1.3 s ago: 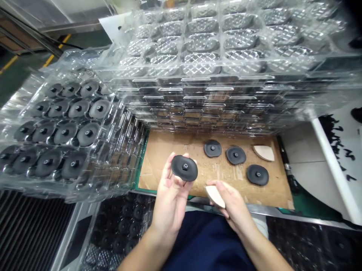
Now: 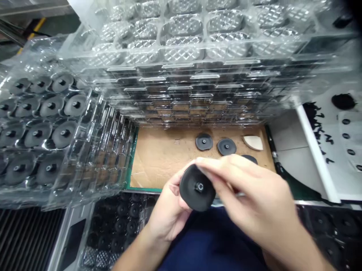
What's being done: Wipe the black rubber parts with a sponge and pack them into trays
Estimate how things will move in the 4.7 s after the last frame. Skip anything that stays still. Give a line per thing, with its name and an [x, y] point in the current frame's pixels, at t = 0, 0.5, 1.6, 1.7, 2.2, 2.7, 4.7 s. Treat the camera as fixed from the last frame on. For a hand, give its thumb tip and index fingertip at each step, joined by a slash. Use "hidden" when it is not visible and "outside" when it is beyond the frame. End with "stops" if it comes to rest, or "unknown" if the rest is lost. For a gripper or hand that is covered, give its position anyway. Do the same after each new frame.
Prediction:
black oval rubber part: [197, 187] hidden [179, 190] [175, 187] [180, 188] hidden [180, 178]
cream wedge-shaped sponge: [192, 175] [192, 157] [182, 182] [177, 174] [198, 180] hidden [188, 160]
right hand: [211, 181]/[196, 177] [197, 167]/[182, 166] [180, 190]/[167, 180] [184, 188]/[170, 176] [205, 185]/[186, 176] [183, 179]/[166, 186] [195, 160]/[177, 161]

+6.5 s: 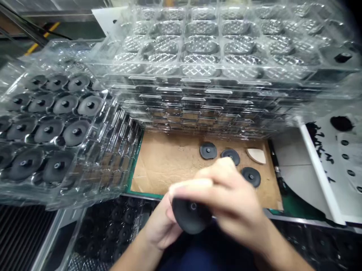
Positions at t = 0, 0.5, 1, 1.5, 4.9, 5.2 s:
black oval rubber part: [192, 212] [170, 196] [187, 202] [197, 240] hidden hidden
black oval rubber part: hidden hidden hidden hidden [276, 183] [186, 192]
cream wedge-shaped sponge: [191, 185] [186, 180] [183, 178] stops
left hand: [196, 206]/[204, 188] [154, 197]/[181, 179] [196, 222]/[168, 177] [207, 269]/[191, 183] [197, 203]/[206, 169] [176, 201]/[184, 170]
right hand: [202, 194]/[178, 192] [188, 171]/[182, 168] [206, 190]/[204, 189] [206, 250]/[196, 229] [246, 210]/[231, 171] [180, 212]/[178, 175]

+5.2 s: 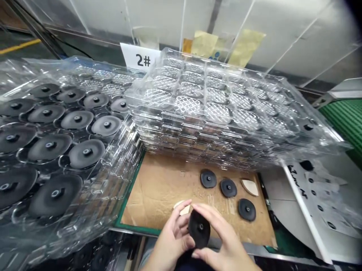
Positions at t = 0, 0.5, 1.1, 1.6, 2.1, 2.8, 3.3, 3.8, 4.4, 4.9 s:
black oval rubber part: [199, 228] [154, 209] [165, 210] [182, 212] [198, 218] [205, 217] [208, 224] [205, 219] [199, 215] [194, 206]
cream wedge-shaped sponge: [182, 207] [183, 210] [183, 225] [196, 196] [212, 216] [211, 209] [207, 243] [205, 241] [199, 203] [214, 233]
left hand: [193, 241]/[192, 201] [144, 217]/[150, 195] [163, 223]/[158, 194] [185, 226]/[171, 194] [196, 226]/[191, 192] [203, 236]/[194, 197] [217, 249]/[192, 207] [213, 247]/[189, 206] [208, 224]/[188, 196] [193, 213]/[185, 188]
right hand: [192, 255]/[191, 207] [183, 218]/[184, 206] [188, 227]/[176, 215] [206, 220]/[193, 211] [222, 219]/[210, 213] [226, 229]/[214, 221] [226, 241]/[214, 230] [224, 242]/[213, 229] [214, 223]/[201, 212] [223, 219]/[212, 216]

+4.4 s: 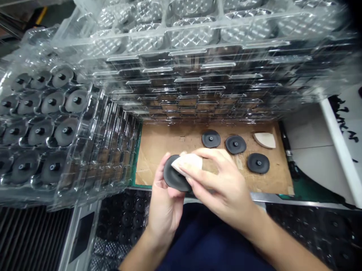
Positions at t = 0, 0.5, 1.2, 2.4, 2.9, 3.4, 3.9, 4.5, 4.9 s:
black oval rubber part: [178, 175] [175, 168] [186, 181] [190, 175] [173, 167] [174, 166] [186, 172] [207, 190] [204, 182]
cream wedge-shaped sponge: [188, 164] [213, 188] [195, 204] [173, 191] [199, 180] [203, 170] [177, 187] [201, 163] [223, 197]
left hand: [185, 182]/[167, 159] [169, 174]/[169, 153] [189, 192]/[187, 162] [190, 186]/[196, 166] [162, 169]/[169, 153] [167, 172]/[172, 152] [193, 187]/[186, 160] [211, 206]/[202, 162] [214, 189]/[196, 156]
right hand: [192, 181]/[176, 172] [218, 176]/[208, 174] [194, 191]/[179, 192] [190, 178]/[175, 181] [197, 175]/[194, 173] [200, 170]/[194, 165] [190, 184]/[173, 178] [216, 184]/[197, 173] [238, 194]/[220, 187]

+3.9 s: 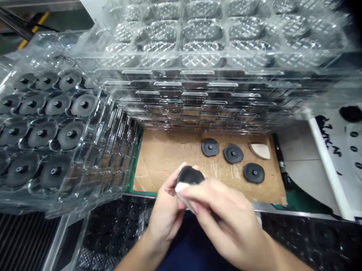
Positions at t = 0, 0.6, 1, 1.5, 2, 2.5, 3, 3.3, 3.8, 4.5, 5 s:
black oval rubber part: [191, 178] [213, 197] [209, 188] [203, 181] [184, 171] [190, 176] [189, 180] [192, 178] [188, 175] [198, 183] [199, 185]
cream wedge-shaped sponge: [184, 193] [210, 171] [229, 204] [229, 189] [205, 192] [190, 184] [205, 206] [223, 203] [219, 235] [201, 191] [231, 205]
left hand: [199, 193]/[190, 166] [218, 212]/[206, 169] [219, 196]/[201, 162] [209, 185]/[191, 156] [182, 172]/[177, 156] [196, 186]/[186, 161] [192, 182]/[182, 157] [194, 183]/[185, 160] [188, 179]/[179, 159] [205, 192]/[197, 165] [202, 199]/[195, 164]
right hand: [197, 190]/[181, 184] [224, 191]/[207, 181] [243, 201]/[226, 194] [232, 192]/[218, 191] [207, 184]/[201, 185] [201, 193]/[187, 192] [208, 209]/[194, 211] [222, 198]/[213, 199] [213, 225]/[206, 232] [214, 192]/[202, 186] [226, 200]/[215, 198]

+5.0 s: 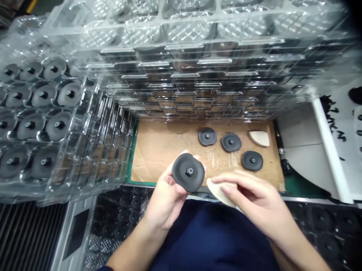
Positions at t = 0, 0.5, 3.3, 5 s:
black oval rubber part: [188, 172] [185, 165] [197, 187] [188, 194]
cream wedge-shaped sponge: [222, 191] [212, 179] [201, 169] hidden
left hand: [188, 186]/[186, 153] [182, 175]/[183, 153] [200, 188]/[201, 168] [181, 195]/[193, 170]
right hand: [217, 187]/[206, 186] [214, 174]/[207, 173] [207, 170]/[184, 173] [196, 172]/[175, 177]

